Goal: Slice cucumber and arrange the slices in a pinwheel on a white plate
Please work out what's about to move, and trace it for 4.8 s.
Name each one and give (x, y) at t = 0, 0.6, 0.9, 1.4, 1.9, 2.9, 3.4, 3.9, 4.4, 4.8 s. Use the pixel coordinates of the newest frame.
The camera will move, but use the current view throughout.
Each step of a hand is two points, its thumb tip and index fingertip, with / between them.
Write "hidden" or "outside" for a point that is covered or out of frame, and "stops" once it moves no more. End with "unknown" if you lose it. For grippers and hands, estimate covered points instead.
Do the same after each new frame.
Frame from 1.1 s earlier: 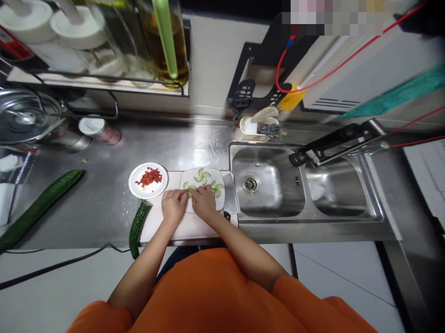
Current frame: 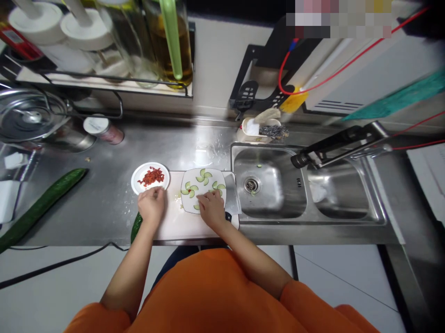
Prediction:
small red chili piece: hidden hidden (159, 188) (197, 187) (205, 179) stops
left hand: (162, 189)/(161, 189) (158, 184)/(158, 185) (158, 189)/(157, 192) (194, 188)/(195, 189) (202, 178)/(202, 181) (202, 178)/(202, 179) (202, 178)/(202, 178) (200, 179)/(201, 178) (151, 183)/(148, 182) (150, 183)/(149, 181)
right hand: (201, 201)/(197, 198) (201, 205)/(198, 203) (201, 205)/(199, 203) (209, 195)/(206, 192) (208, 187)/(206, 180) (207, 184)/(205, 178) (208, 185)/(206, 178) (208, 185)/(206, 179) (209, 193)/(206, 186) (209, 195)/(206, 190)

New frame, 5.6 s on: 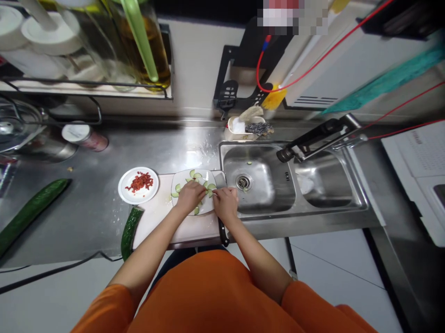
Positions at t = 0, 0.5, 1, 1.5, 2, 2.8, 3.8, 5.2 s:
small red chili piece: hidden hidden hidden hidden hidden (142, 188) (194, 206) (194, 206)
left hand: (204, 191)/(205, 192) (206, 189)/(207, 190) (206, 189)/(207, 190) (204, 187)/(206, 186) (160, 188)/(160, 187) (141, 189)/(139, 189) (191, 205)/(192, 208) (191, 206)/(193, 206)
right hand: (215, 194)/(212, 192) (212, 193)/(210, 192) (211, 192)/(209, 191) (211, 191)/(208, 190) (213, 193)/(210, 192) (209, 199)/(206, 198) (200, 208)/(197, 206) (199, 209)/(196, 206)

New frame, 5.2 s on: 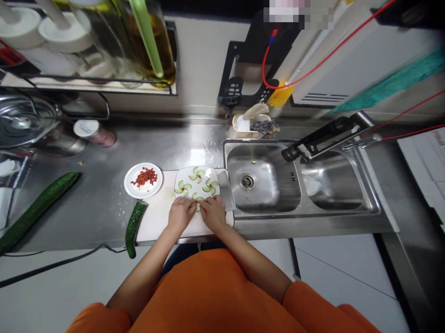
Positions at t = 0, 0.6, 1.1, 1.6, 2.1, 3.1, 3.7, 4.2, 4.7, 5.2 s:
left hand: (194, 203)/(196, 202) (181, 204)/(183, 203) (177, 208)/(175, 205) (174, 203)/(174, 199) (172, 202)/(173, 198) (172, 202)/(173, 198) (180, 188)/(180, 184) (195, 177)/(197, 174) stops
right hand: (201, 206)/(198, 203) (210, 205)/(206, 202) (223, 204)/(219, 199) (202, 177)/(202, 180) stops

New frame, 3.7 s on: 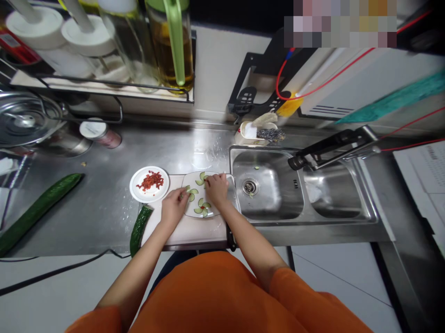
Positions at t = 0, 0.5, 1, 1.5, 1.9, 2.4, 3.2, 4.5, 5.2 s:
left hand: (187, 193)/(187, 189) (201, 182)/(203, 179) (201, 180)/(203, 180) (201, 181)/(203, 181) (201, 181)/(203, 180) (196, 181)/(197, 181) (186, 212)/(183, 208) (190, 211)/(187, 205) (185, 212)/(183, 205)
right hand: (207, 180)/(206, 181) (208, 181)/(207, 182) (207, 180)/(207, 182) (207, 182)/(206, 183) (207, 182)/(206, 182) (212, 182)/(210, 181) (228, 214)/(223, 205) (228, 211)/(223, 205) (220, 207)/(221, 199)

